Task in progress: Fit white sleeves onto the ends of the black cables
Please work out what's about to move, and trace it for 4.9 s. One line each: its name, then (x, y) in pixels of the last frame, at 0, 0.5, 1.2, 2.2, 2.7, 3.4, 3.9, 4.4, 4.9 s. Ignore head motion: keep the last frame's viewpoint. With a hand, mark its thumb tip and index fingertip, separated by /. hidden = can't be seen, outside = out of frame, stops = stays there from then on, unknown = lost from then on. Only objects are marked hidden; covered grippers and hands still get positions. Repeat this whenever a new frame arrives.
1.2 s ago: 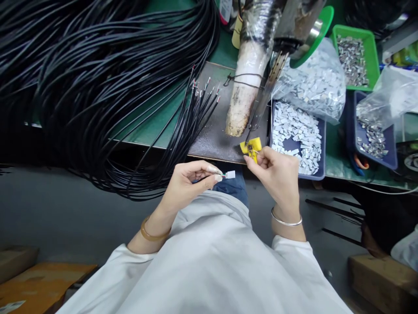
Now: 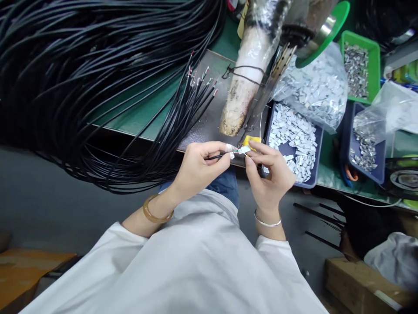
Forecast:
black cable: (221, 155) (220, 153) (220, 154) (218, 180) hidden hidden hidden hidden hidden
white sleeve: (245, 150) (244, 146) (241, 147) (234, 178) hidden hidden hidden hidden hidden
black cable: hidden hidden hidden hidden (172, 107) (220, 166) (226, 160) (230, 165) (228, 167)
white sleeve: hidden hidden hidden hidden hidden hidden (263, 158) (242, 157) (240, 160)
thin metal pick: (260, 131) hidden hidden (261, 133) hidden hidden (268, 130) (252, 142) (250, 142)
left hand: (233, 157)/(237, 155) (229, 152)/(240, 148) (228, 155)/(238, 149) (221, 182)/(230, 175) (175, 106)/(174, 109) (237, 169)/(227, 180) (245, 162)/(234, 164) (254, 172)/(237, 178) (248, 174)/(236, 181)
right hand: (249, 161)/(251, 162) (248, 158)/(252, 162) (246, 159)/(246, 163) (265, 155)/(268, 158) unknown

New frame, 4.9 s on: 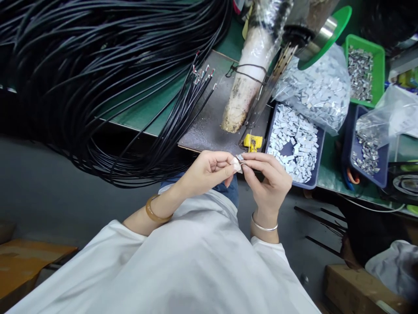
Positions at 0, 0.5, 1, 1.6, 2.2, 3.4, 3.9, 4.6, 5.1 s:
black cable: (228, 163) (230, 179) (225, 162) (223, 154) (224, 150) (222, 149) (222, 150) hidden hidden
white sleeve: (240, 157) (238, 159) (240, 149) (245, 151) (241, 148) (243, 147) (242, 149) hidden hidden
thin metal pick: (251, 140) (251, 139) (252, 138) (254, 137) (258, 130) (257, 130) (258, 129) hidden hidden
left hand: (248, 170)/(235, 177) (242, 184)/(241, 182) (241, 163)/(239, 164) (240, 156)/(237, 157) (243, 154)/(238, 156) (235, 149)/(235, 154) (237, 150)/(239, 155) (193, 125)/(195, 115) (182, 125)/(183, 120)
right hand: (244, 165)/(240, 163) (243, 167)/(241, 169) (246, 161)/(244, 160) (248, 162)/(250, 161) (239, 163)/(242, 163) (243, 157)/(245, 156) (239, 157)/(241, 159) (287, 158)/(288, 163) (289, 156)/(288, 161)

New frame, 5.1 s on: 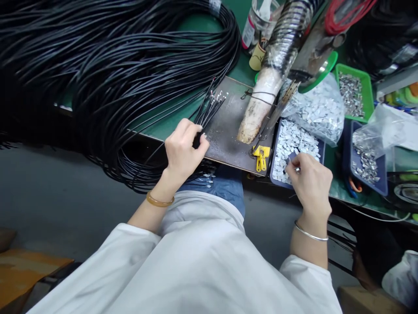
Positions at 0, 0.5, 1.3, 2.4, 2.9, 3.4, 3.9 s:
black cable: (199, 138) (240, 163) (241, 168) (234, 158) (236, 156) stops
white sleeve: (289, 163) (289, 168) (252, 161) (258, 160) (254, 158) (257, 154) (256, 154)
thin metal pick: hidden hidden (263, 147) (268, 146) (269, 142) stops
left hand: (201, 137)/(202, 133) (252, 172)/(251, 168) (264, 177)/(254, 176) (249, 163)/(244, 167) (251, 160)/(243, 167) (250, 156)/(249, 162) (247, 157)/(247, 164)
right hand: (294, 165)/(294, 169) (293, 166)/(300, 174) (254, 169)/(252, 167) (261, 172)/(262, 170) (256, 169)/(258, 169) (255, 165)/(257, 164) (254, 162)/(258, 162)

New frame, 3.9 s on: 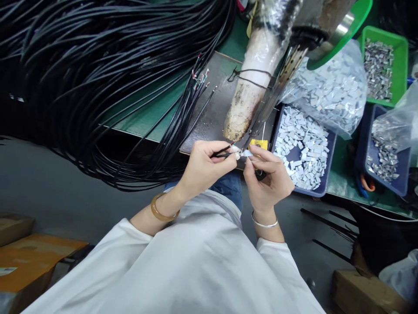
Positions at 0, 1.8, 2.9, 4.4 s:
black cable: (224, 153) (224, 160) (225, 156) (225, 182)
white sleeve: (248, 153) (248, 159) (248, 156) (242, 185)
thin metal pick: (263, 134) hidden hidden (323, 155)
left hand: (237, 156)/(236, 164) (238, 163)/(237, 169) (238, 160)/(236, 166) (226, 174)/(228, 184)
right hand: (245, 162)/(249, 163) (290, 181)/(327, 179) (247, 166)/(250, 168) (344, 180)/(338, 170)

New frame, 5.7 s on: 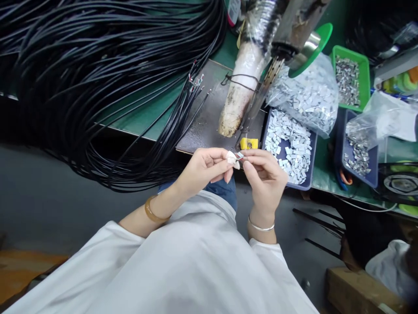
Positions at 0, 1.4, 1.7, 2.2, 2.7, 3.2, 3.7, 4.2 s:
black cable: (224, 160) (218, 158) (217, 156) (220, 154) (221, 147) (221, 151) stops
white sleeve: (240, 154) (239, 161) (242, 155) (238, 153) (241, 145) (242, 147) (241, 151) (239, 151)
thin metal pick: (247, 140) (250, 138) (251, 138) (256, 128) hidden hidden hidden hidden
left hand: (243, 164)/(234, 171) (237, 161)/(231, 163) (232, 160)/(231, 163) (231, 156)/(232, 160) (232, 148)/(234, 153) (231, 150)/(233, 155) (233, 152)/(234, 158) (231, 152)/(233, 159)
right hand: (244, 163)/(242, 162) (246, 173)/(244, 169) (247, 165)/(250, 165) (238, 166)/(240, 170) (241, 159)/(243, 160) (239, 157)/(241, 157) (241, 160)/(246, 160) (237, 158)/(240, 159)

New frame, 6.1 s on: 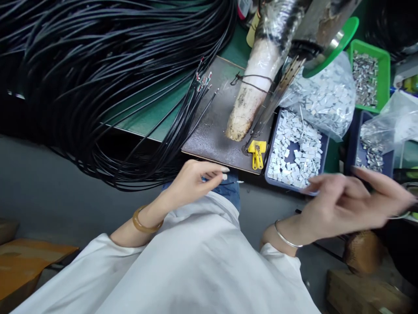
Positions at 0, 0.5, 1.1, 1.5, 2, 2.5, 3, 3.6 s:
black cable: hidden (197, 119) (230, 175) (232, 165) (231, 171) (226, 160) (227, 162) (227, 155)
white sleeve: hidden hidden (289, 162) (250, 160) (246, 163) (261, 160) (251, 163) (246, 155)
thin metal pick: (304, 131) (290, 135) (272, 140) (260, 143) (261, 139) (266, 138) (262, 142) (263, 137)
left hand: (224, 175)/(227, 174) (203, 121)/(201, 122) (237, 182)/(238, 174) (251, 173)/(245, 173) (250, 177)/(239, 185) (242, 164)/(240, 167) (247, 169)/(241, 166) (243, 159)/(240, 164)
right hand: (318, 169)/(317, 162) (292, 157)/(294, 159) (298, 155)/(300, 165) (254, 166)/(253, 166) (248, 172)/(247, 171) (270, 169)/(267, 167) (251, 173)/(252, 173) (245, 169)/(246, 171)

